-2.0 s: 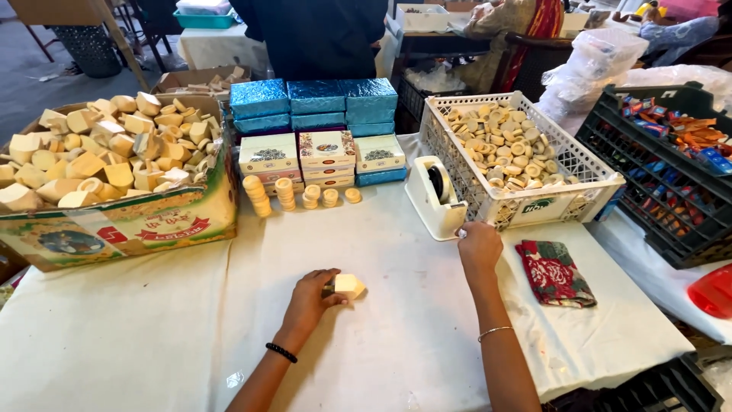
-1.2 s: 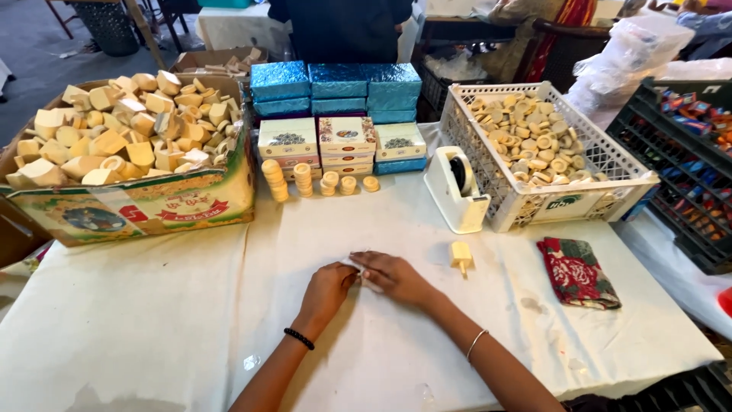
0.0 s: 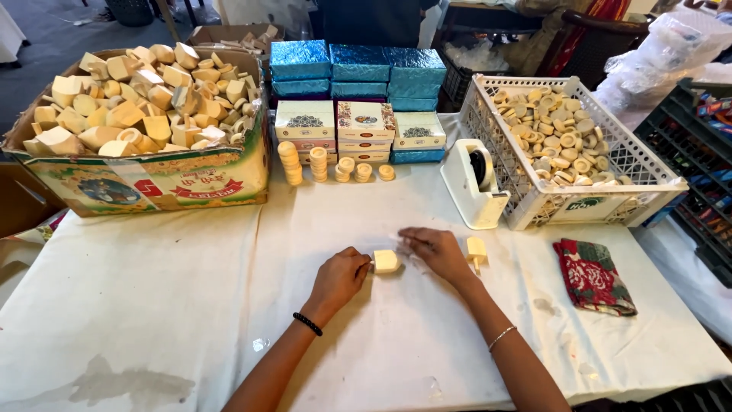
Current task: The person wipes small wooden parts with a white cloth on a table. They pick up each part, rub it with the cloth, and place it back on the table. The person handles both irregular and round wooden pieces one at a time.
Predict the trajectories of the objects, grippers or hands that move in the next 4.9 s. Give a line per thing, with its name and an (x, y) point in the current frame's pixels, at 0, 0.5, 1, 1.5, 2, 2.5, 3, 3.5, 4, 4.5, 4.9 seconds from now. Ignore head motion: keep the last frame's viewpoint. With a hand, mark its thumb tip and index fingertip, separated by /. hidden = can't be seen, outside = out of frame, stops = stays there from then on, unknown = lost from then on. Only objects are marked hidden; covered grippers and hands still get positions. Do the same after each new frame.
white cloth: (407, 252) (377, 254) (374, 254) (385, 261) (392, 261) (402, 279) (379, 268) (364, 259) (383, 238) (400, 204) (378, 237)
left hand: (365, 266)/(370, 265) (367, 265)/(366, 265) (367, 262)/(369, 262) (364, 266)/(365, 263) (366, 265)/(366, 266) (369, 259)/(376, 249) (357, 235)/(361, 236) (331, 229)/(332, 222) (348, 221)/(343, 213) (373, 184)/(370, 178) (346, 219)/(351, 213)
right hand: (405, 247)/(399, 238) (390, 269)/(374, 250) (383, 258)/(375, 248) (391, 243)/(383, 229) (399, 243)/(394, 233) (408, 258)/(403, 252) (425, 236)/(430, 232) (390, 256)/(386, 255) (416, 234)/(427, 235) (425, 221)/(434, 214) (402, 264)/(396, 262)

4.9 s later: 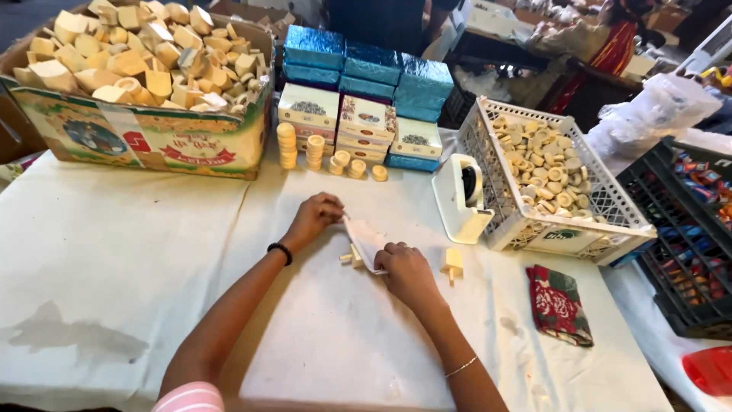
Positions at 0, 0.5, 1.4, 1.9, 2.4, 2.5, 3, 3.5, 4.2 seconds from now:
white cloth: (366, 241) (369, 245) (366, 251) (370, 249) (385, 242) (387, 237) (402, 232) (408, 185) (418, 174)
wooden spinning top with peg: (356, 257) (356, 257) (356, 257) (360, 251) (370, 245) (375, 240) (394, 228) (412, 174) (419, 164)
left hand: (337, 219)/(344, 214) (336, 216)/(353, 208) (351, 235)/(362, 233) (358, 232)/(368, 231) (363, 244)/(379, 235) (364, 246)/(383, 233) (383, 231)/(388, 223) (387, 189)/(383, 178) (405, 189)/(392, 177)
right hand: (386, 271)/(380, 268) (371, 280)/(366, 278) (364, 287)/(360, 274) (354, 287)/(347, 267) (366, 263)/(361, 256) (372, 256)/(369, 249) (393, 234)/(400, 227) (415, 190)/(427, 179) (418, 181)/(430, 173)

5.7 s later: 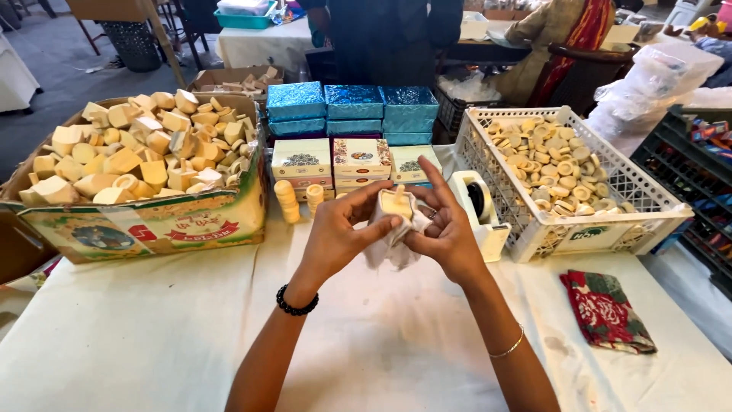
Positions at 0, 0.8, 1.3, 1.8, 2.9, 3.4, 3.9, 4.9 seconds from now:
white cloth: (391, 240) (367, 206) (367, 212) (388, 254) (386, 239) (363, 250) (367, 232) (376, 276)
wooden spinning top with peg: (396, 206) (372, 185) (376, 196) (394, 232) (387, 232) (376, 239) (392, 244) (393, 269)
left hand: (399, 223)/(392, 183) (381, 199)/(363, 167) (386, 215)/(368, 169) (412, 256)/(403, 225) (394, 243)/(394, 210) (384, 261)/(384, 209) (404, 274)/(418, 222) (404, 291)/(402, 247)
right hand: (404, 236)/(426, 160) (392, 224)/(391, 198) (417, 213)/(412, 194) (405, 231)/(409, 222) (390, 231)/(412, 240) (396, 228)/(394, 219) (408, 236)/(404, 225) (397, 259)/(402, 248)

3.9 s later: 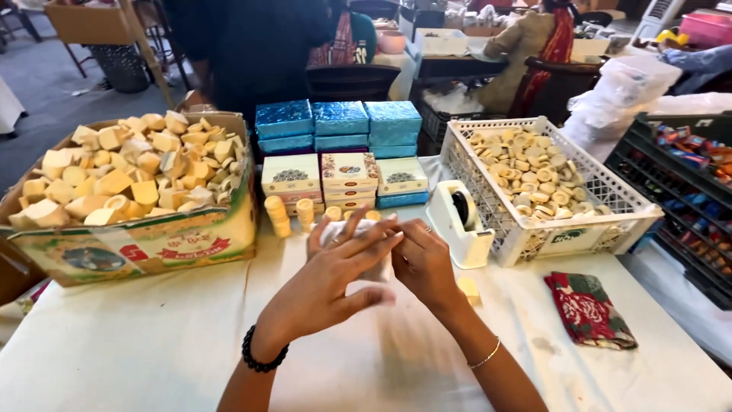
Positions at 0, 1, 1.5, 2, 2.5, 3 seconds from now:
white cloth: (349, 243) (359, 285) (353, 269) (327, 233) (310, 303) (326, 319)
wooden spinning top with peg: (375, 254) (369, 277) (344, 268) (341, 265) (382, 293) (469, 283)
left hand: (386, 281)/(397, 231) (386, 297)/(383, 256) (370, 251)/(358, 245) (338, 222)/(346, 238) (321, 295)/(313, 310) (306, 295)/(328, 282)
right hand: (392, 245)/(387, 235) (380, 267)/(384, 256) (358, 281)/(357, 292) (344, 292)/(339, 291) (392, 285)/(397, 285) (443, 281)/(456, 268)

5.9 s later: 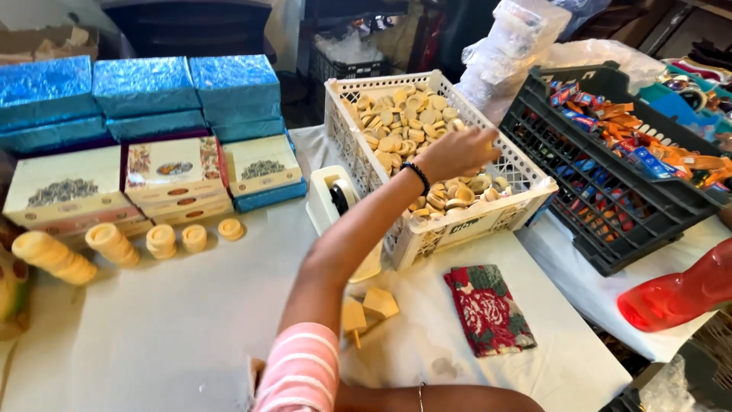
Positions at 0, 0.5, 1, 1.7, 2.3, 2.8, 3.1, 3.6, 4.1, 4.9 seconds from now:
round wooden disc: hidden hidden hidden (194, 344) (194, 328) (194, 328) (207, 323) (198, 319) stops
round wooden disc: hidden hidden hidden hidden (157, 395) (161, 390) (161, 390) (161, 390) (161, 390) (142, 396)
round wooden disc: hidden hidden hidden hidden hidden (102, 406) (102, 406) (102, 406) outside outside
round wooden disc: hidden hidden hidden hidden (162, 341) (151, 331) (154, 334) (159, 340) (164, 346) (164, 346)
left hand: (487, 162)/(495, 143) (400, 235)/(400, 218) (203, 382)/(210, 326) (175, 370)/(174, 330) (144, 380)/(144, 345) (120, 365)/(125, 349) (197, 348)/(204, 321) (163, 330)/(174, 317) (115, 407)/(119, 359) outside/(52, 409)

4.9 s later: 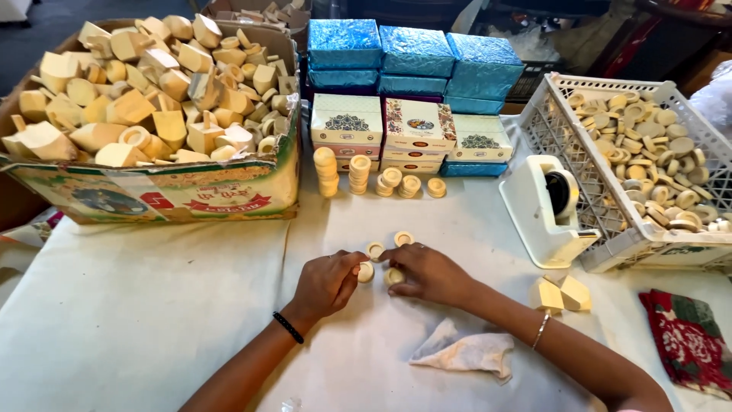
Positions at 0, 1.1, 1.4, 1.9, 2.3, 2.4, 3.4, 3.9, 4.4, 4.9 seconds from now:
white cloth: (463, 351) (463, 351) (463, 351) (463, 351) (462, 351) (475, 335) (440, 305) (439, 324) (441, 327) (435, 345)
round wooden disc: (364, 271) (376, 275) (378, 275) (384, 277) (384, 284) (393, 285) (443, 319) (437, 329) (439, 333) (447, 324)
left hand: (354, 269)/(364, 256) (363, 274)/(374, 263) (364, 274)/(374, 261) (361, 308)/(366, 292) (396, 290)/(383, 270) (403, 292)/(390, 272) (442, 338)/(439, 316) (435, 336)/(434, 312) (435, 340)/(426, 297) (442, 341)/(442, 315)
right hand: (394, 294)/(384, 262) (402, 258)/(392, 252) (623, 132)/(606, 121) (702, 249)/(685, 217) (471, 345)/(467, 336) (470, 323)/(468, 315) (448, 321)/(443, 310) (459, 334)/(446, 316) (456, 342)/(447, 323) (447, 321)/(438, 313)

